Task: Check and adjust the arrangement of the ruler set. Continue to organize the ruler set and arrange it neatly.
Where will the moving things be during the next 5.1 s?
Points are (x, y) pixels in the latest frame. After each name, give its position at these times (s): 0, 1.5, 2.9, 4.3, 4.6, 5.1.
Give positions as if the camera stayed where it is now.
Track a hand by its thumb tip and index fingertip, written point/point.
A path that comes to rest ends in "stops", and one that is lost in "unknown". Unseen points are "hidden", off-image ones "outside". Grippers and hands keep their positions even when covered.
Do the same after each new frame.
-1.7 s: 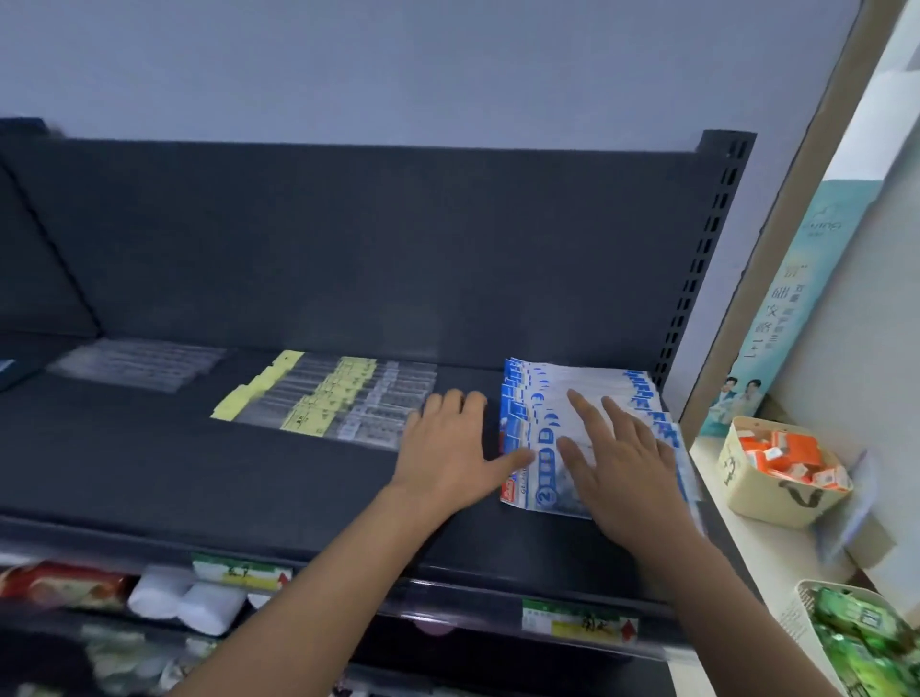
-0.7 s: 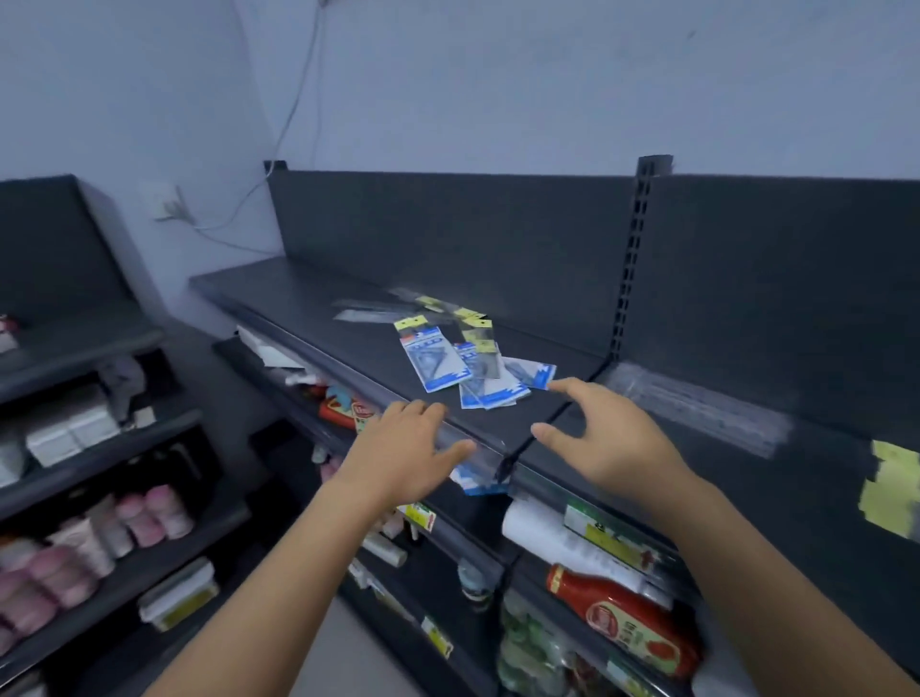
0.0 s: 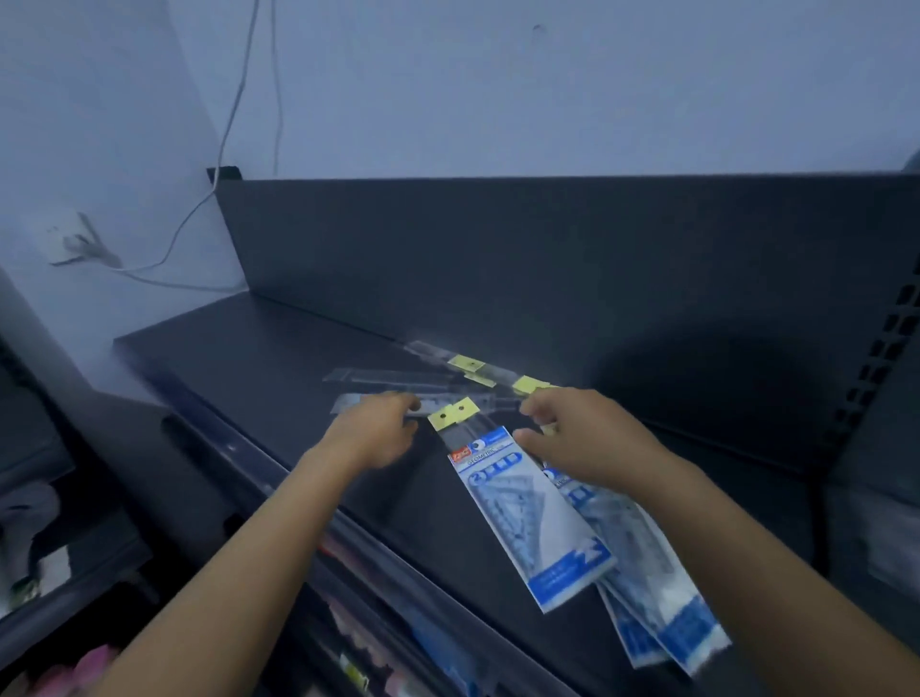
clear ruler in plastic sleeve: (388, 379) (381, 369) (462, 363) outside outside outside
clear ruler in plastic sleeve: (424, 407) (378, 412) (480, 425) outside outside outside
left hand: (409, 418)/(414, 404) (387, 371)/(381, 370) (471, 366)/(471, 376) outside outside outside
right hand: (514, 431)/(518, 409) (407, 419)/(417, 401) (514, 437)/(509, 425) outside outside outside

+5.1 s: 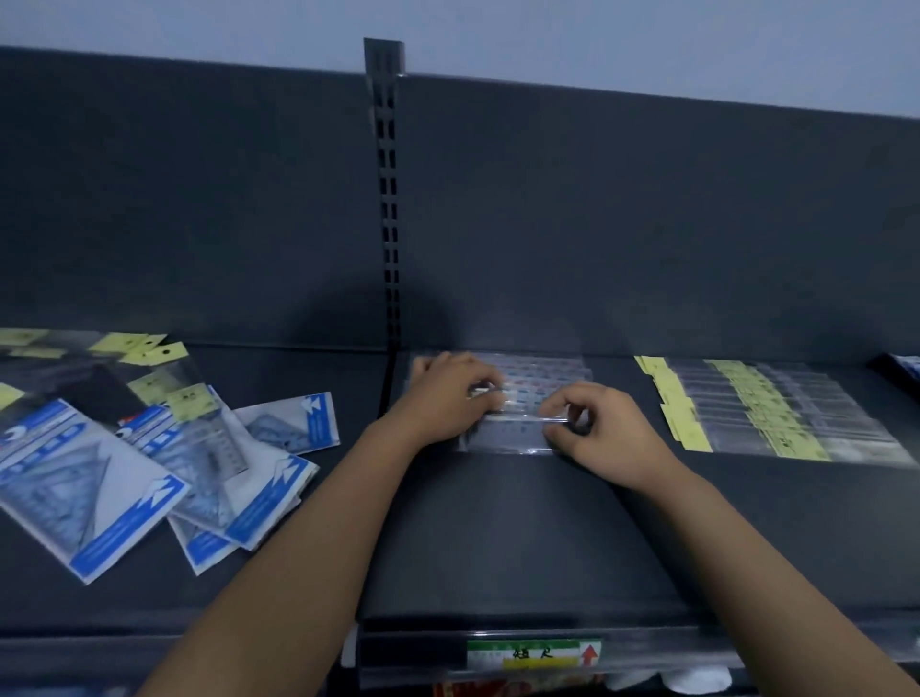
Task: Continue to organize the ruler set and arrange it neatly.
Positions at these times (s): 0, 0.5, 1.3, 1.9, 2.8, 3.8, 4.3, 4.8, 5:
clear ruler in plastic sleeve: (520, 435) (497, 415) (484, 400) hidden hidden hidden hidden hidden hidden
clear ruler in plastic sleeve: hidden hidden outside outside (38, 398) (89, 316) (420, 397) (500, 404) (516, 409)
long ruler with yellow labels: (193, 404) (193, 404) (193, 404) (193, 404) (163, 388) (106, 424) (472, 576) (648, 522) (644, 470)
left hand: (505, 391)/(506, 380) (477, 420)/(484, 393) (439, 418)/(410, 376) outside outside (15, 316)/(34, 317) (416, 406)/(424, 391) (506, 421)/(510, 398) (528, 395)/(534, 378)
right hand: (550, 429)/(541, 421) (526, 411)/(522, 414) (493, 420)/(498, 395) (62, 424)/(153, 377) (172, 401)/(176, 378) (132, 417)/(123, 406) (491, 550)/(460, 528) (642, 502)/(614, 487) (635, 456)/(613, 446)

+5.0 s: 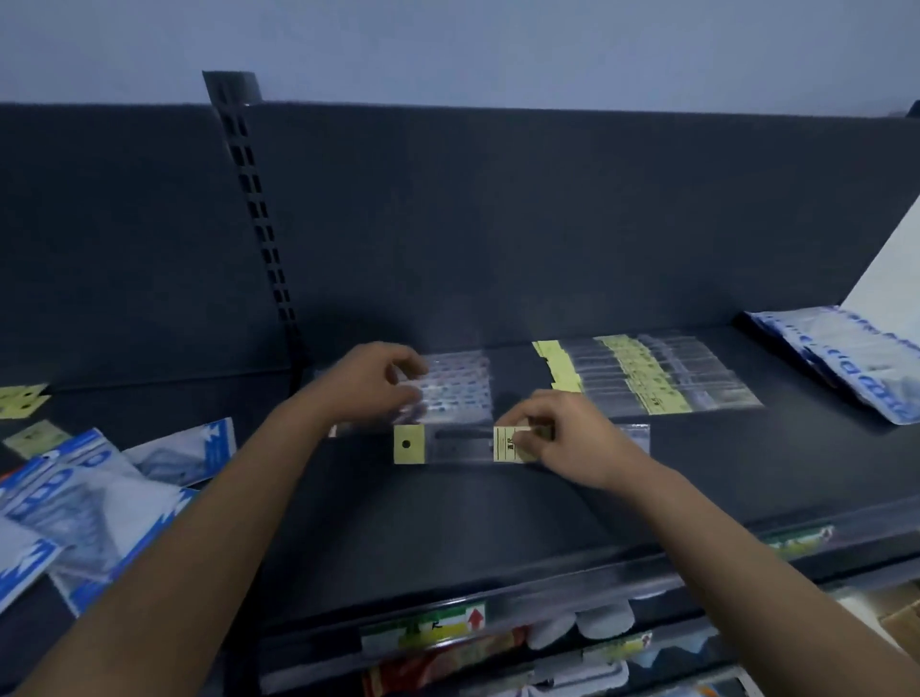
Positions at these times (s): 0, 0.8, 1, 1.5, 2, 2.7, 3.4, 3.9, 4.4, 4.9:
clear ruler in plastic sleeve: (417, 407) (438, 411) (438, 411) hidden hidden hidden hidden hidden hidden hidden
long ruler with yellow labels: (517, 444) (721, 402) (758, 403) (810, 429) hidden hidden hidden hidden hidden hidden
long ruler with yellow labels: outside outside outside outside outside outside outside outside outside (322, 411)
blue and white set square pack: (17, 558) (17, 558) (17, 558) (17, 558) (17, 558) outside (47, 417) (87, 451) (119, 482) (368, 505)
left hand: (424, 391)/(429, 375) (659, 407)/(652, 398) (673, 391)/(639, 382) (517, 526)/(400, 488) outside outside outside outside outside (278, 410)/(297, 419)
right hand: (518, 433)/(499, 426) (697, 403)/(681, 398) (700, 397)/(671, 394) (547, 505)/(501, 450) outside/(4, 685) outside outside (19, 449)/(18, 432) (51, 476)/(36, 472) (356, 511)/(359, 517)

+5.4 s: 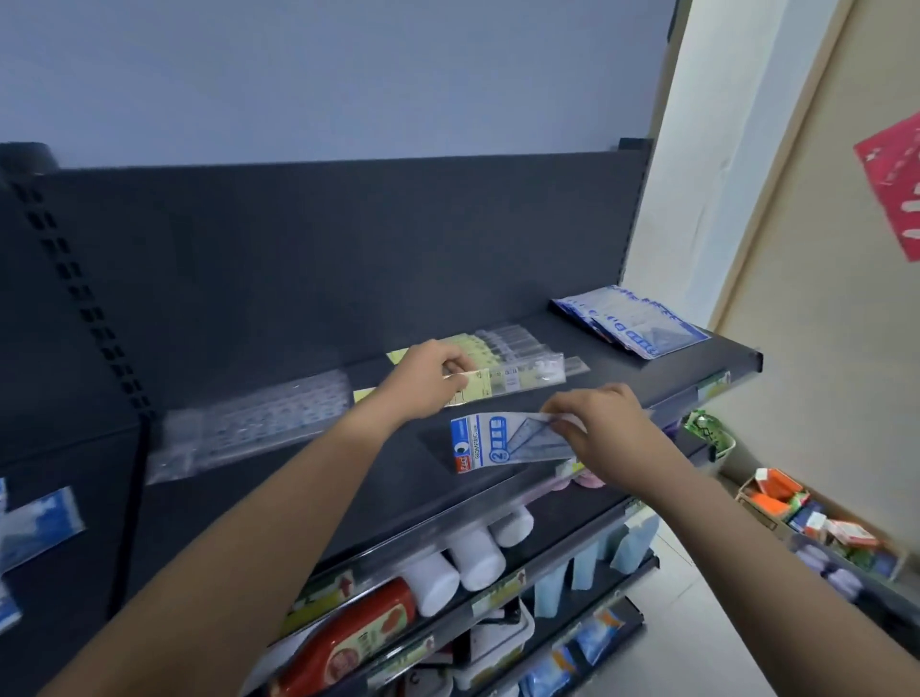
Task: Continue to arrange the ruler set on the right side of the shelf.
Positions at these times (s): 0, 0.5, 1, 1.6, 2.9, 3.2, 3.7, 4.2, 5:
long ruler with yellow labels: (469, 382) (488, 385) (501, 392) (501, 392) hidden hidden hidden hidden hidden
blue and white set square pack: (517, 438) (561, 372) (657, 344) (664, 349) hidden hidden hidden hidden hidden
left hand: (462, 377)/(473, 373) (500, 363)/(507, 362) (647, 335)/(635, 335) (664, 348)/(627, 328) (405, 553)/(187, 556) outside outside outside outside
right hand: (553, 409)/(539, 411) (579, 353)/(574, 358) (659, 322)/(653, 318) (672, 321)/(662, 326) (412, 514)/(356, 407) (140, 592)/(133, 478) outside outside outside

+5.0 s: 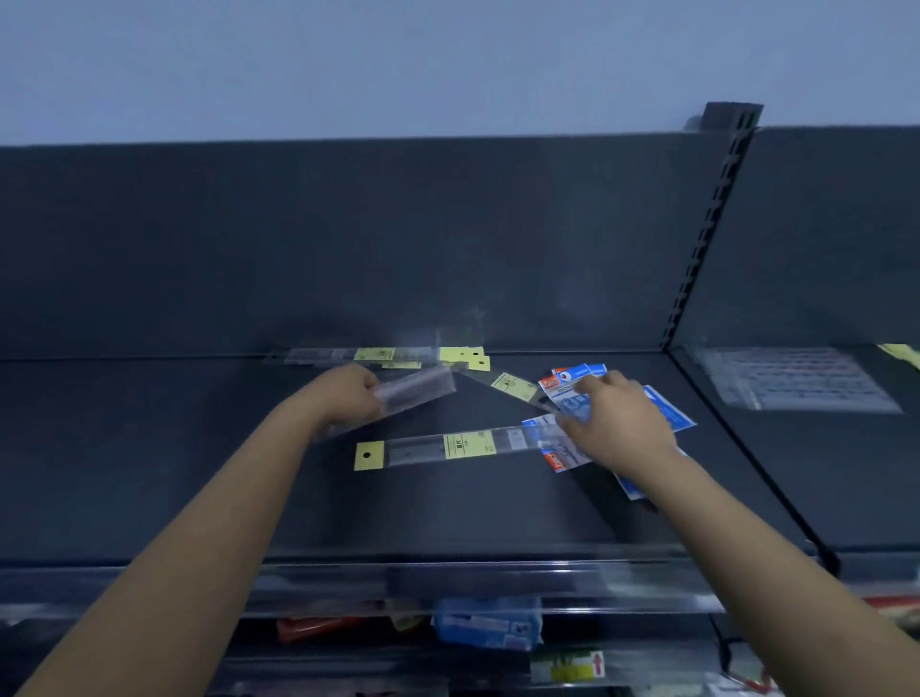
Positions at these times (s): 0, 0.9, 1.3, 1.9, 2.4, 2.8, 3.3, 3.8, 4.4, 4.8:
clear ruler in plastic sleeve: (388, 400) (639, 304) (816, 369) (855, 400) hidden hidden hidden hidden hidden hidden
blue and white set square pack: (661, 411) (681, 385) (868, 425) outside outside outside outside outside outside hidden
left hand: (378, 410)/(377, 414) (616, 309)/(626, 319) (795, 362)/(806, 362) outside/(908, 375) outside outside outside outside outside outside
right hand: (557, 413)/(581, 385) (728, 383)/(730, 384) outside outside outside outside outside outside outside outside

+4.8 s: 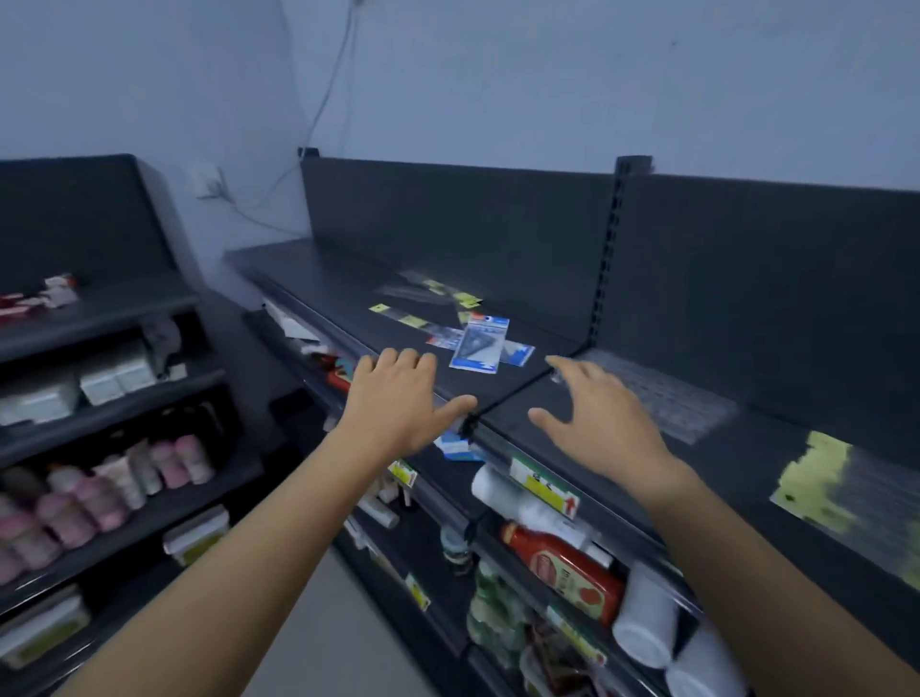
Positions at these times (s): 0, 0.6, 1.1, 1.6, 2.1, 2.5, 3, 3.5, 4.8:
clear ruler in plastic sleeve: hidden (408, 292) (408, 292) (421, 294) (414, 299) (406, 297) (446, 281) (595, 376) (686, 417)
blue and white set square pack: (480, 343) (480, 343) (480, 343) (477, 348) (469, 338) (460, 323) (481, 319) (605, 418) outside
left hand: (474, 394)/(429, 359) (398, 311)/(378, 297) (405, 322)/(419, 312) (416, 297)/(428, 291) (417, 303)/(420, 298) (413, 301)/(411, 294) (458, 286)/(454, 287) (605, 384)/(611, 386) outside
right hand: (530, 402)/(549, 348) (434, 311)/(450, 287) (434, 312)/(450, 306) (459, 329)/(500, 340) (449, 334)/(487, 326) (459, 319)/(467, 305) (482, 322)/(478, 311) (625, 412)/(623, 411) outside

